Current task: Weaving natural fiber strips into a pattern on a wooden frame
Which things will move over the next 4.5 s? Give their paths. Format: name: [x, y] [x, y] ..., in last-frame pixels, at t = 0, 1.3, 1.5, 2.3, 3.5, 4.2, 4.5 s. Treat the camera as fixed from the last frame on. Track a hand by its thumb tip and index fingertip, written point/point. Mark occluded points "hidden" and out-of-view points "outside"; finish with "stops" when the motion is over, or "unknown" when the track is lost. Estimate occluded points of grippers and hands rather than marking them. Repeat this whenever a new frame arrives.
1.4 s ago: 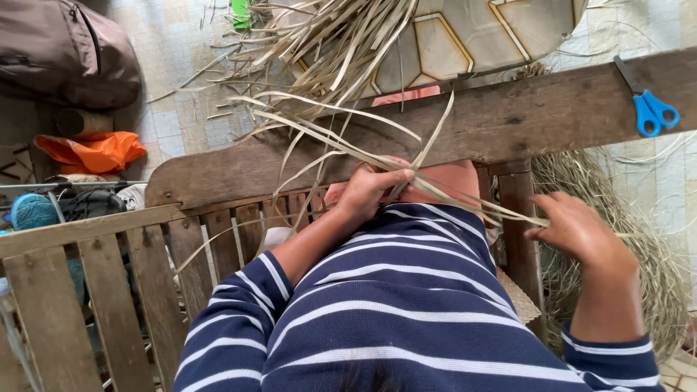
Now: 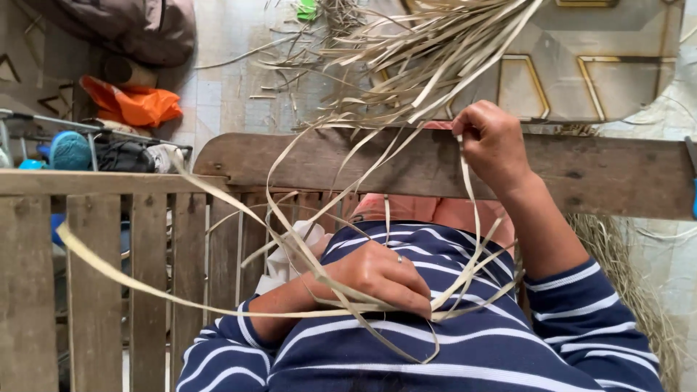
partly woven cluster of fiber strips: [427, 311] [410, 242] [403, 247] [397, 225] [451, 191] [457, 155] [459, 143]
single dried fiber strip: hidden hidden hidden [457, 171] [675, 232] [625, 238] [658, 277]
left hand: [401, 319]/[435, 315] [410, 242]/[412, 243] [403, 252]/[407, 247] [375, 243]/[396, 222] [449, 193]/[448, 184] [459, 157]/[453, 147] [466, 139]/[459, 130]
right hand: [466, 126]/[455, 131] [466, 106]/[462, 78] [497, 48]/[476, 13] [488, 173]/[473, 174] outside [637, 239]/[623, 244] [654, 282]/[643, 284]

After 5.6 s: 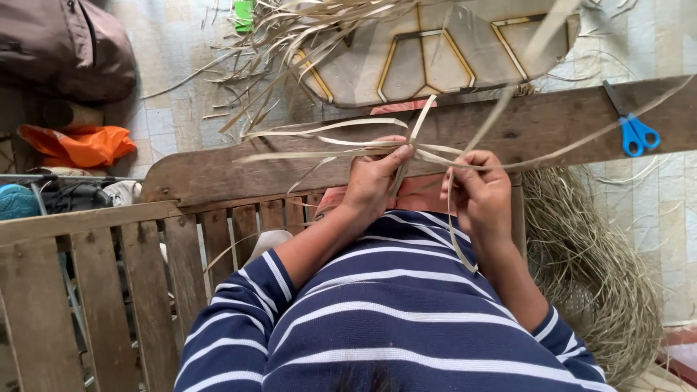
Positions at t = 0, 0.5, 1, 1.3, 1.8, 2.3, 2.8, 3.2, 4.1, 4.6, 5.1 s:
partly woven cluster of fiber strips: [412, 147] [422, 153] [422, 157] [427, 160] [410, 141] [424, 151] [423, 153] [413, 155] [414, 157] [409, 153] [408, 150]
single dried fiber strip: [454, 166] [424, 156] [427, 153] [431, 154] [411, 143] hidden hidden hidden hidden hidden hidden
left hand: [411, 146]/[405, 138] [418, 150]/[411, 141] [422, 153]/[415, 144] [430, 160]/[425, 151] [407, 144]/[402, 135] [425, 154]/[419, 145] [421, 158]/[418, 148] [410, 153]/[408, 144] [412, 164]/[410, 156] [405, 155]/[403, 148] [408, 153]/[399, 148]
right hand: [457, 165]/[466, 162] [420, 154]/[430, 154] [416, 159]/[425, 159] [420, 168]/[432, 165] [434, 239]/[431, 230] [430, 142]/[431, 141] [425, 147]/[430, 141] [448, 143]/[453, 146] [419, 157]/[420, 149] [424, 172]/[424, 169] [422, 181]/[425, 168]

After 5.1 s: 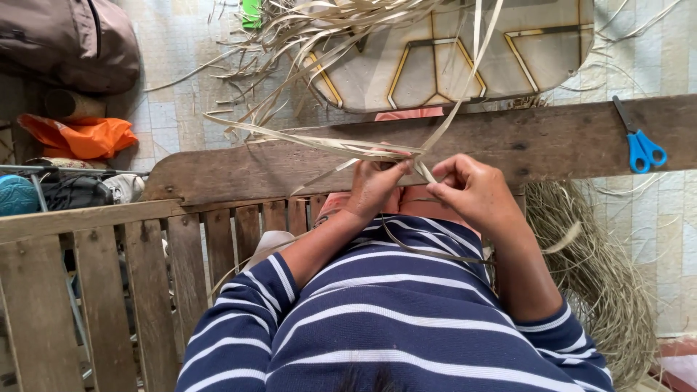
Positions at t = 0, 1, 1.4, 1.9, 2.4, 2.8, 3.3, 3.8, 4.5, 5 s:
partly woven cluster of fiber strips: [418, 158] [417, 159] [415, 198] [416, 185] [411, 183] [413, 187] [414, 185] [405, 188] [400, 184] [411, 193]
single dried fiber strip: hidden hidden hidden hidden hidden hidden hidden [347, 24] [327, 11] [253, 150]
left hand: [418, 161]/[409, 154] [406, 159]/[405, 151] [424, 159]/[419, 160] [420, 192]/[416, 181] [408, 187]/[405, 182] [409, 188]/[414, 166] [406, 188]/[412, 175] [411, 190]/[414, 177] [405, 193]/[407, 180] [407, 183]/[407, 180]
right hand: [432, 191]/[435, 178] [413, 185]/[431, 178] [310, 174]/[332, 176] [330, 80]/[318, 74] [351, 46]/[342, 44] [333, 55]/[329, 40] [305, 59]/[302, 59] [306, 76]/[296, 65] [270, 56]/[264, 67] [208, 330]/[218, 331]

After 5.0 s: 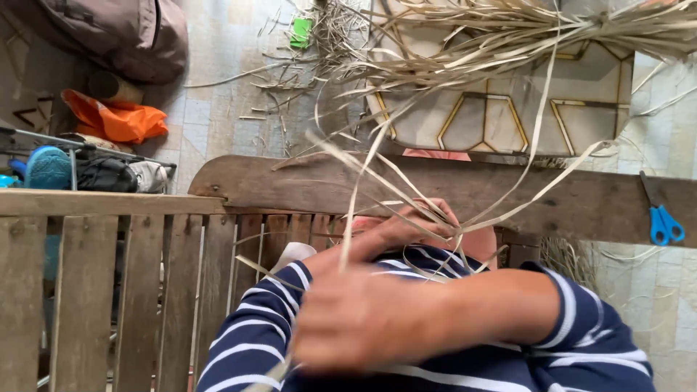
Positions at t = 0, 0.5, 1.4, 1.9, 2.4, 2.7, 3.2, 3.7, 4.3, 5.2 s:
partly woven cluster of fiber strips: [457, 231] [461, 228] [462, 231] [466, 225] [473, 212] [487, 208] [484, 211] [487, 211] [487, 215] [482, 215]
single dried fiber strip: [362, 174] [468, 181] [575, 188] [658, 280] [584, 244] [507, 231] [489, 217] [496, 217] [495, 219] hidden
left hand: [455, 221]/[455, 218] [458, 232]/[458, 224] [460, 234]/[457, 227] [465, 228]/[461, 220] [472, 216]/[467, 204] [486, 210]/[481, 198] [480, 209]/[477, 199] [481, 213]/[480, 201] stops

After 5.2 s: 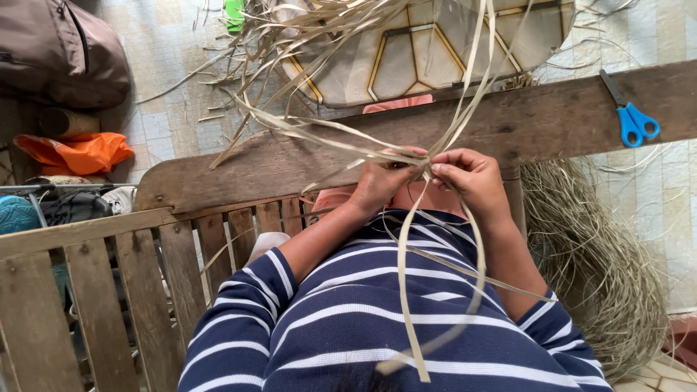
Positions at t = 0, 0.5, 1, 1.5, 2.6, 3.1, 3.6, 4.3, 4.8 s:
partly woven cluster of fiber strips: [427, 162] [426, 168] [416, 161] [416, 158] [429, 151] [440, 128] [438, 125] [444, 138] [446, 137]
left hand: [425, 165]/[425, 149] [427, 170]/[430, 155] [414, 160]/[418, 149] [417, 166]/[416, 155] [430, 155]/[427, 142] [444, 132]/[439, 118] [440, 131]/[437, 117] [454, 142]/[445, 136] [451, 140]/[448, 133]
right hand: [433, 168]/[435, 159] [433, 166]/[443, 162] [431, 171]/[428, 165] [411, 163]/[408, 145] [443, 144]/[456, 140] [404, 178]/[402, 189] [419, 213]/[418, 210] [423, 122]/[423, 121] [442, 126]/[444, 121]

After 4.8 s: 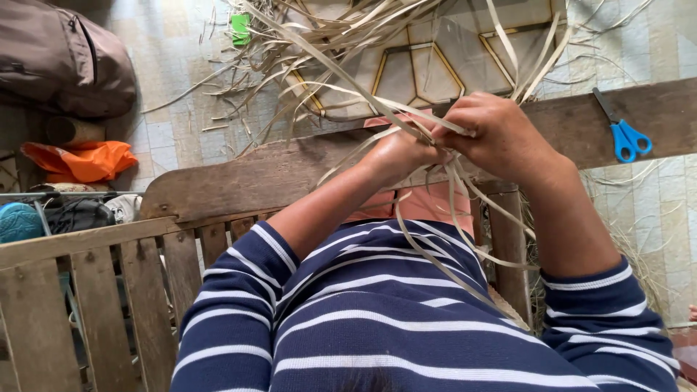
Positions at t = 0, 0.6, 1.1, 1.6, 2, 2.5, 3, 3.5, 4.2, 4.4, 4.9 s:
partly woven cluster of fiber strips: [446, 150] [444, 154] [442, 126] [433, 114] [445, 132] [454, 156] [456, 173] [453, 175] [450, 177] [449, 183] [447, 182]
left hand: [451, 154]/[448, 146] [443, 165]/[444, 150] [449, 130]/[447, 115] [432, 114]/[428, 103] [447, 135]/[441, 121] [448, 161]/[455, 147] [451, 170]/[455, 163] [452, 177]/[453, 165] [449, 182]/[452, 170] [449, 184]/[447, 173] [445, 187]/[446, 175]
right hand: [443, 140]/[444, 135] [451, 149]/[453, 145] [394, 226]/[402, 215] [433, 172]/[431, 174] [470, 182]/[466, 176] [474, 198]/[475, 182] [487, 192]/[484, 183] [470, 196]/[465, 184] [460, 175]/[469, 178] [452, 187]/[463, 184] [471, 162]/[464, 164]

